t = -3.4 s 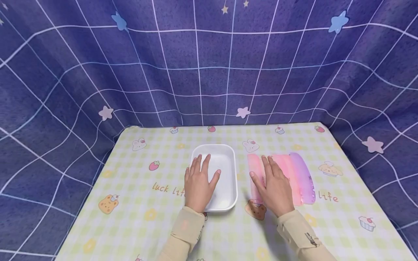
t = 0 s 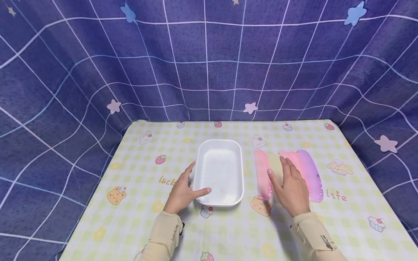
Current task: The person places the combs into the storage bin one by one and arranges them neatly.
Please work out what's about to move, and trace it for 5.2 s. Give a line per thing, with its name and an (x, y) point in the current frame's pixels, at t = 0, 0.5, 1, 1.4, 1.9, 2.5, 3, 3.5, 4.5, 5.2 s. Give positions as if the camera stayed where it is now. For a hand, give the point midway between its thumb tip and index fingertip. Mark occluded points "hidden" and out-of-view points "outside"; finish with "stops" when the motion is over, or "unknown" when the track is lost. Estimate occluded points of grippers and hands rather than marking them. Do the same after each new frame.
left hand: (198, 175) (197, 179) (197, 182) (197, 184) (197, 185) (198, 187) (196, 183) (197, 186) stops
right hand: (272, 164) (276, 163) (279, 164) (281, 166) (284, 167) (289, 170) (295, 171) (297, 172) (325, 170) (314, 173)

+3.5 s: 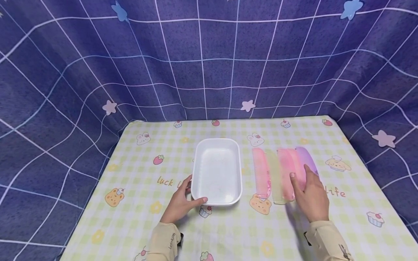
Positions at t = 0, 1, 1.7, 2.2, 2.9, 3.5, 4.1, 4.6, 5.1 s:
purple comb: (308, 165) (308, 165) (308, 165) (308, 165) (308, 165) (310, 171) (311, 172) stops
right hand: (295, 170) (323, 167) (312, 170) (310, 170) (308, 172) stops

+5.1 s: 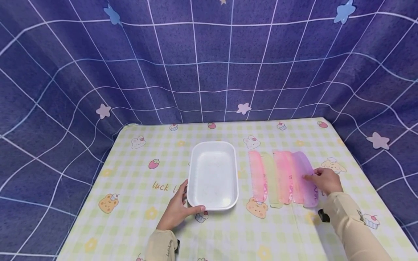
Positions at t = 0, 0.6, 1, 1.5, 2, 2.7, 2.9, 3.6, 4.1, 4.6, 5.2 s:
purple comb: (306, 178) (304, 178) (303, 176) (300, 172) (291, 166) (271, 164) (266, 162) (249, 162) (238, 164) (227, 165) (215, 169)
right hand: (304, 177) (304, 175) (302, 172) (298, 168) (288, 161) (267, 159) (263, 158) (246, 156) (235, 158) (226, 160) (213, 165)

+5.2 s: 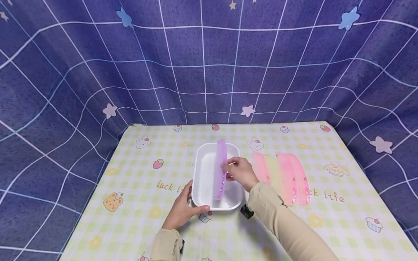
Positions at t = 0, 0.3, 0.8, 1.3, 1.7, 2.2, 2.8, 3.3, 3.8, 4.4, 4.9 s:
purple comb: (220, 170) (215, 172) (210, 174) (209, 175) (208, 176) (204, 178) (206, 180) (210, 182) stops
right hand: (218, 166) (212, 167) (208, 168) (207, 170) (206, 171) (202, 175) (203, 176) (205, 174) (207, 167) (212, 163) (222, 159)

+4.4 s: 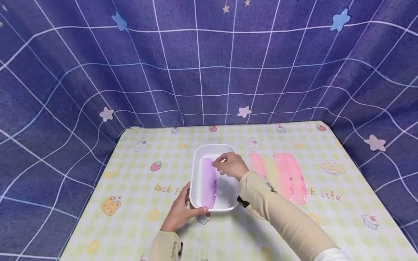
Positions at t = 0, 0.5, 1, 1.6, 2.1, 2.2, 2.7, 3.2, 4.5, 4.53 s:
right hand: (209, 164) (219, 160) (231, 158) (245, 159) (256, 160) (258, 161) (266, 163) (274, 166) (282, 168) (282, 168)

